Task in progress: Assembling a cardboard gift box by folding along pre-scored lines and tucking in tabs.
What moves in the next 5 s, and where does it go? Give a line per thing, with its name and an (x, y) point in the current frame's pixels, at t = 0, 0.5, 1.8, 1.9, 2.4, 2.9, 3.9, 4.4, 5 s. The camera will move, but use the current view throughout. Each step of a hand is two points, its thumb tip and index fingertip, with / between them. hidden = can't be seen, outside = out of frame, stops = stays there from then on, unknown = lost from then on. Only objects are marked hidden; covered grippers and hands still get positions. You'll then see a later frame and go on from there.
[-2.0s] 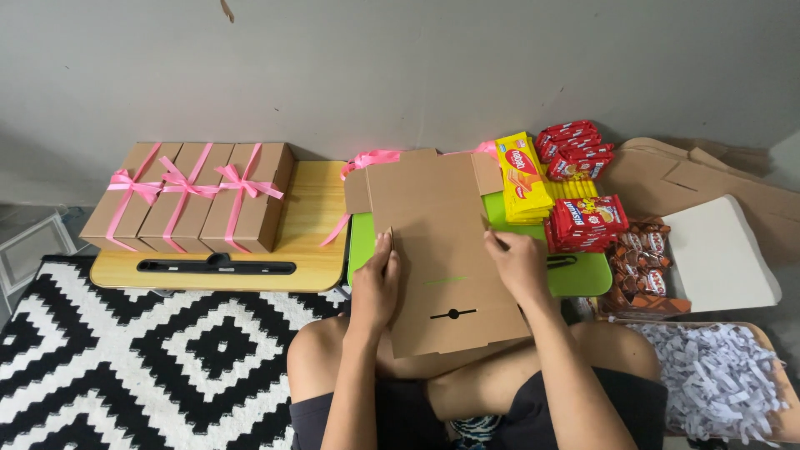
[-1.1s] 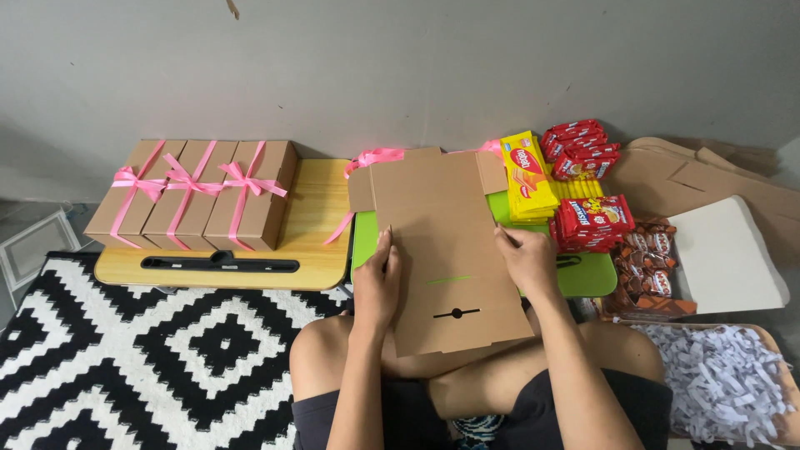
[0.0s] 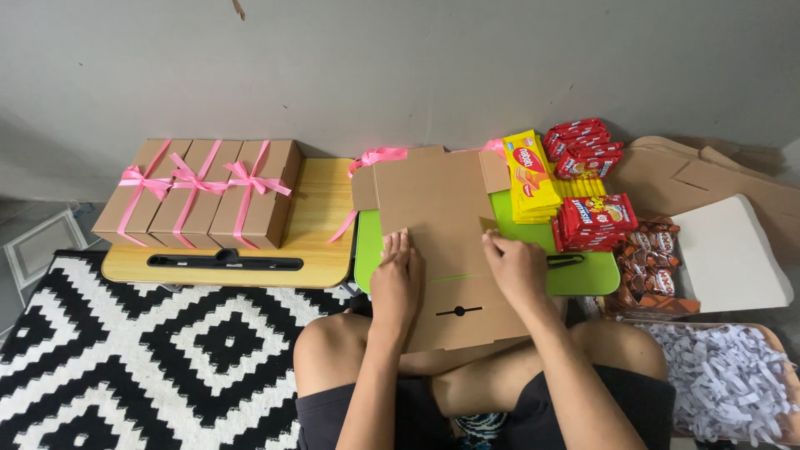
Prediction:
left hand: (413, 253)/(406, 232) (412, 259)/(407, 236) (417, 250)/(407, 235) (415, 251)/(406, 235) (394, 243)/(390, 228) (406, 253)/(381, 230) (358, 247)/(364, 237) (391, 249)/(375, 238) (404, 260)/(387, 221)
right hand: (489, 238)/(487, 239) (477, 245)/(481, 241) (474, 245)/(480, 241) (476, 244)/(479, 242) (485, 239)/(484, 247) (476, 247)/(480, 243) stops

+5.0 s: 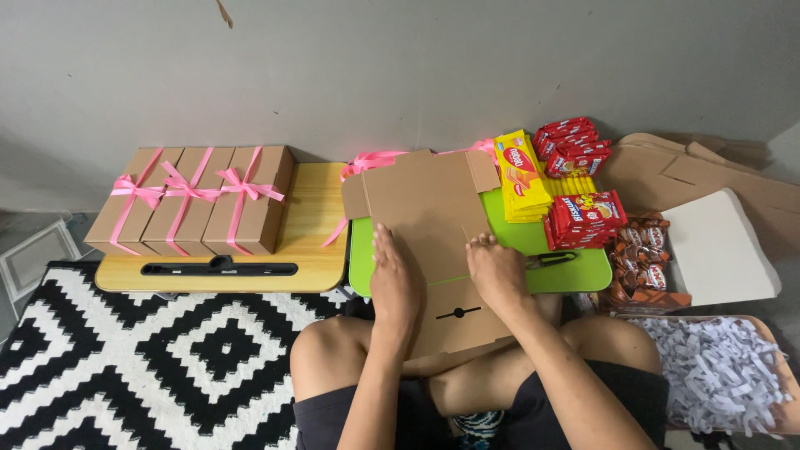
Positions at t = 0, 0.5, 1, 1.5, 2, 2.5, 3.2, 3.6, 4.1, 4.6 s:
brown cardboard gift box: (434, 247) (435, 246) (435, 248) (434, 251) (454, 264) (416, 280) (413, 271) (401, 273) (408, 274) (401, 275)
left hand: (399, 263)/(381, 224) (421, 255)/(393, 232) (383, 256)/(357, 238) (386, 249)/(369, 226) (372, 271)/(368, 266) (398, 347)/(392, 349) (446, 273)/(436, 251) (440, 274)/(435, 248) (463, 293)/(435, 249) (467, 292)/(436, 246)
right hand: (470, 248)/(475, 244) (471, 252)/(476, 243) (514, 271)/(522, 244) (507, 365)/(505, 300) (534, 315)/(576, 264) (491, 266)/(507, 219) (477, 227)/(482, 230) (447, 230)/(453, 232) (471, 232)/(493, 224) (463, 237)/(466, 222)

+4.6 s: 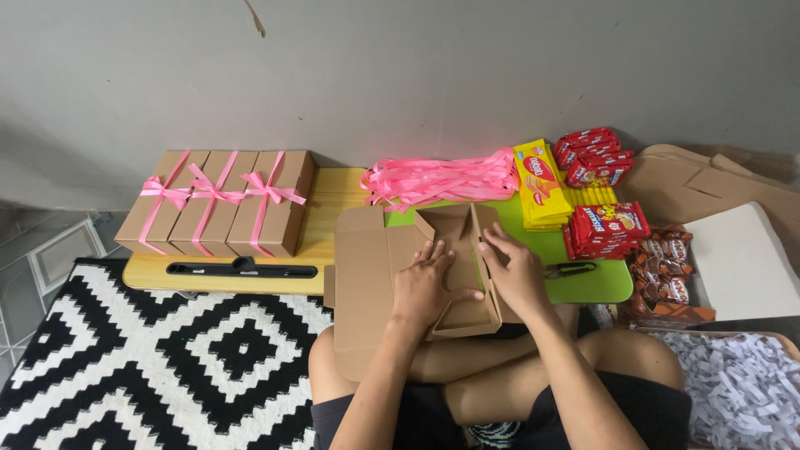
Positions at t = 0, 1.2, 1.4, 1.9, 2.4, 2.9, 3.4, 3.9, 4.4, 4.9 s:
brown cardboard gift box: (418, 280) (435, 288) (440, 290) (454, 323) (457, 316) (464, 317) (464, 319) (463, 323) (455, 328) (452, 271)
left hand: (483, 299)/(452, 252) (427, 241)/(424, 204) (446, 224)/(438, 198) (422, 250)/(414, 239) (417, 244)/(406, 239) (413, 243)/(411, 238) (408, 244)/(409, 237) (411, 243)/(411, 227) (397, 246)/(396, 242) (429, 212)/(428, 197)
right hand: (480, 244)/(483, 229) (521, 285)/(524, 258) (526, 284)/(532, 261) (508, 266)/(509, 254) (505, 246)/(508, 231) (503, 239)/(504, 233) (497, 236)/(499, 231) (498, 239)/(498, 233) (507, 263)/(501, 246) (530, 283)/(537, 266)

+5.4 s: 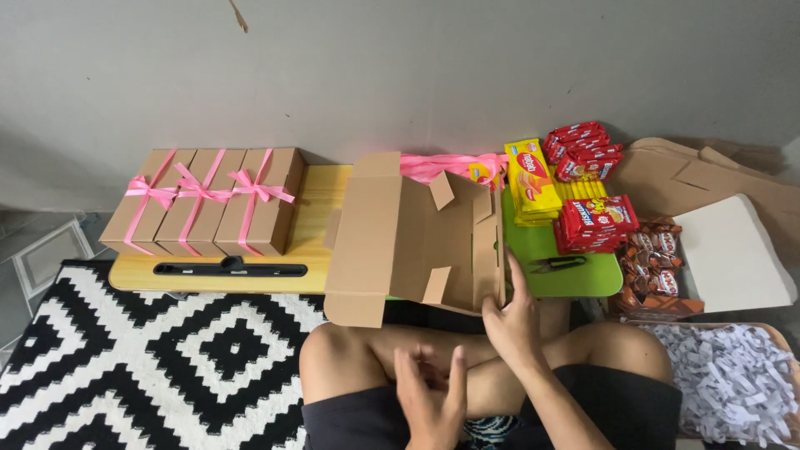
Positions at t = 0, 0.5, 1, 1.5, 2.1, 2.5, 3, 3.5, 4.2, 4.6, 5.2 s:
brown cardboard gift box: (416, 240) (399, 222) (388, 222) (390, 213) (393, 217) (401, 220) (395, 218) (397, 220) (447, 200) (457, 197) (463, 202)
left hand: (462, 354)/(435, 353) (452, 305)/(421, 273) (430, 290)/(409, 280) (432, 287)/(413, 279) (437, 289)/(414, 285) (429, 290)/(407, 272) (416, 286)/(361, 266) (422, 302)/(421, 295) (409, 279)/(415, 272) (446, 281)/(429, 253) (434, 265)/(429, 256)
right hand: (495, 301)/(508, 251) (460, 299)/(471, 252) (459, 308)/(450, 251) (477, 261)/(446, 249) (456, 257)/(448, 259) (480, 233)/(474, 235) (440, 279)/(446, 279) (470, 245)/(469, 245) (476, 274)/(471, 265) (455, 277)/(475, 249) (466, 270)/(477, 254)

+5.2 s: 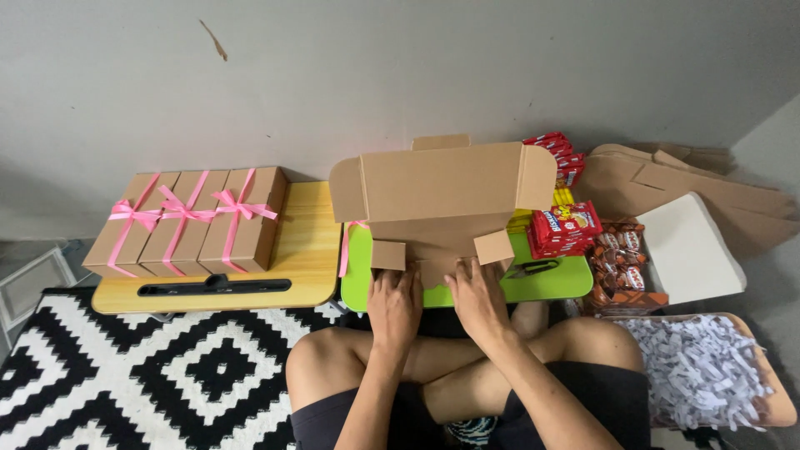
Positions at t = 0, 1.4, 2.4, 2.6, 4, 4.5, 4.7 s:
left hand: (417, 275)/(412, 266) (423, 281)/(408, 280) (418, 278)/(412, 279) (420, 277)/(415, 277) (433, 288)/(416, 259) (436, 284)/(414, 256) (430, 274)/(415, 258)
right hand: (448, 278)/(458, 262) (425, 282)/(427, 270) (450, 267)/(466, 260) (455, 270)/(469, 263) (444, 269)/(446, 264) (446, 269)/(448, 268) (471, 264)/(474, 266)

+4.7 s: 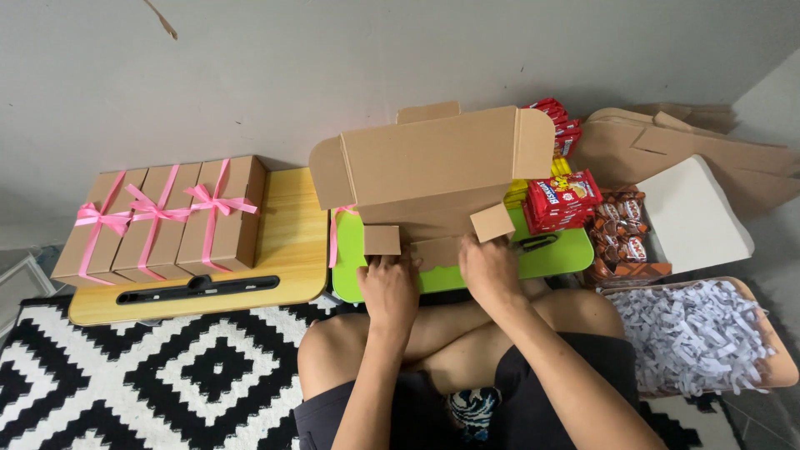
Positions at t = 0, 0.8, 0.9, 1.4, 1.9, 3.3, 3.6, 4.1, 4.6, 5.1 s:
left hand: (422, 261)/(405, 246) (416, 257)/(407, 244) (415, 257)/(407, 245) (414, 256)/(406, 246) (411, 256)/(405, 242) (407, 258)/(404, 245) (409, 258)/(405, 247) (407, 257)/(404, 255) (375, 261)/(345, 245) (375, 266)/(371, 247)
right hand: (464, 248)/(467, 250) (455, 247)/(459, 243) (441, 249)/(444, 247) (449, 248)/(453, 243) (455, 250)/(460, 242) (442, 254)/(439, 246) (441, 252)/(442, 245) (451, 249)/(461, 242) (451, 260)/(449, 244) (409, 270)/(403, 261)

